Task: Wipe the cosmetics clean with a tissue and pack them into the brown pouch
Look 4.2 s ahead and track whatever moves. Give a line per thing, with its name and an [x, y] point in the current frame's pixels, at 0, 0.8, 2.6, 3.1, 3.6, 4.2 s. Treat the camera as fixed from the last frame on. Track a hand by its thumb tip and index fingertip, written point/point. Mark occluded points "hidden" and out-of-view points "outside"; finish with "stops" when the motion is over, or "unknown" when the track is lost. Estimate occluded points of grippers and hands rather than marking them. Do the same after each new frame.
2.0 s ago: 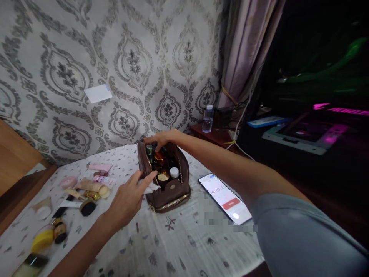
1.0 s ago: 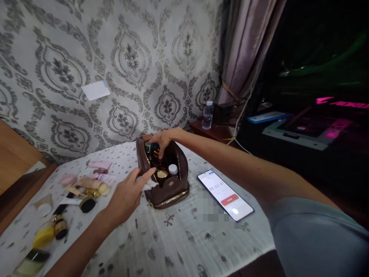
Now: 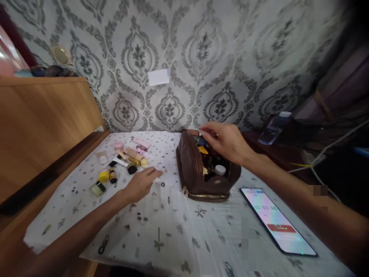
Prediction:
white tissue: [157, 180] [149, 189] [121, 182] [133, 170] [146, 186] [150, 202]
long pink tube with silver cap: [140, 142] [140, 142] [139, 179] [148, 188] [157, 171] [162, 173]
left hand: [148, 181]/[163, 174] [141, 188]/[149, 186] [122, 163]/[136, 168] [133, 175]/[137, 163] [146, 195]/[154, 193] [145, 201]/[158, 194]
right hand: [202, 133]/[197, 131] [143, 146]/[145, 145] [129, 194]/[129, 187] [137, 186]/[138, 180] unknown

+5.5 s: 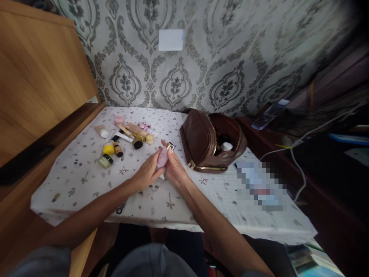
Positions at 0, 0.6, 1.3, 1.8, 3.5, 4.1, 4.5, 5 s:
white tissue: [162, 174] [162, 172] [161, 205] [201, 212] hidden hidden [172, 163] [154, 159]
long pink tube with silver cap: [164, 156] [166, 163] [186, 175] [301, 206] hidden [214, 124] stops
left hand: [164, 168]/[164, 149] [162, 165]/[164, 150] [177, 194]/[178, 191] [227, 195]/[217, 196] [216, 142]/[216, 133] [210, 146]/[212, 133] [174, 164]/[177, 156] [148, 161]/[156, 158]
right hand: [168, 146]/[162, 143] [173, 151]/[174, 155] [212, 166]/[204, 163] [276, 203]/[248, 191] unknown

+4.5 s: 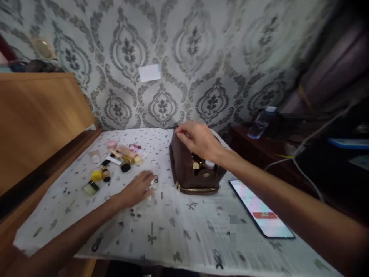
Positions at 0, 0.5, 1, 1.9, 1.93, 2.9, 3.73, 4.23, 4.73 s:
white tissue: [152, 186] [138, 182] [138, 182] [137, 181] [137, 181] hidden [140, 172] [127, 159] [127, 154]
cream tube with white cap: [95, 156] [95, 156] [95, 156] [95, 156] [95, 156] [91, 155] [108, 168] [123, 180] [130, 170]
makeup brush with beige handle: [115, 154] [115, 154] [113, 156] [110, 161] [110, 161] hidden [101, 167] stops
left hand: [154, 187]/[158, 178] [132, 185]/[140, 181] [134, 185]/[140, 180] [134, 184]/[137, 182] [134, 184]/[137, 182] unknown
right hand: [179, 135]/[174, 136] [134, 166]/[131, 167] unknown

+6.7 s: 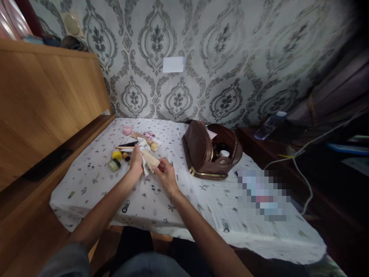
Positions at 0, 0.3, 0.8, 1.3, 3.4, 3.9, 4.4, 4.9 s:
white tissue: [144, 152] [149, 169] [143, 138] [180, 127] [219, 140] [218, 140] [222, 133] [170, 147]
cream tube with white cap: [150, 159] [150, 153] [153, 154] [200, 140] hidden hidden hidden hidden
left hand: [137, 142]/[144, 147] [140, 144]/[151, 150] [145, 137]/[146, 135] [172, 123]/[173, 130] [223, 138]/[216, 138] [222, 138]/[215, 138] [222, 129]/[218, 128] [171, 141]/[167, 146]
right hand: [150, 166]/[156, 165] [153, 164]/[154, 170] [155, 164]/[156, 173] [230, 142]/[220, 147] [203, 124]/[203, 127] [207, 123]/[202, 124] [212, 118]/[208, 120] [205, 124]/[201, 124]

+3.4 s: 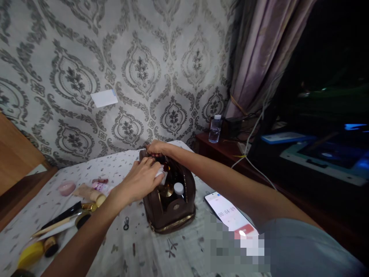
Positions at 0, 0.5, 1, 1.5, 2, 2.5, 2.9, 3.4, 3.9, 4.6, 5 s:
white tissue: [162, 175] [161, 174] [158, 169] [90, 221] [48, 255] [75, 250] [82, 246] [71, 251] [77, 240] [80, 255] [83, 265]
small pink patterned tube: [101, 187] [101, 187] [101, 187] [101, 187] [101, 187] [101, 187] [102, 185] [99, 194] [83, 250] [77, 237] [91, 227]
left hand: [163, 173]/[159, 171] [163, 173]/[159, 172] [154, 166]/[154, 162] [88, 211]/[87, 219] [41, 241]/[39, 252] [74, 251]/[79, 246] [80, 251]/[86, 241] [71, 248]/[81, 234] [74, 232]/[80, 227] unknown
right hand: [149, 153]/[150, 157] [152, 151]/[149, 153] [154, 146]/[152, 147] [151, 153]/[148, 153] [151, 152]/[148, 153] [101, 183]/[98, 183] [106, 190]/[108, 184] [96, 189]/[104, 193] [73, 253]/[87, 252] [67, 262]/[87, 258] [83, 242]/[91, 244]

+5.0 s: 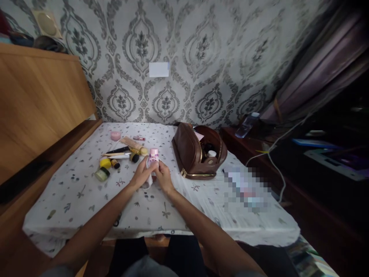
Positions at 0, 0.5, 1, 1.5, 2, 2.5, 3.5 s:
white tissue: [149, 175] [145, 175] [144, 178] [146, 174] [143, 173] [144, 172] [148, 166]
small pink patterned tube: [153, 158] [152, 164] [153, 172] [154, 170] [155, 162] [155, 160] [156, 164]
left hand: [157, 161]/[155, 161] [156, 163]/[153, 166] [149, 157]/[146, 167] [153, 162]/[150, 166] [149, 159]/[146, 158] [148, 155]/[147, 157] [151, 166]/[148, 169]
right hand: [152, 163]/[151, 168] [155, 159]/[156, 159] [154, 160]/[158, 164] [155, 159]/[157, 164] [160, 157]/[161, 159] [158, 158]/[164, 158] [157, 166]/[157, 160]

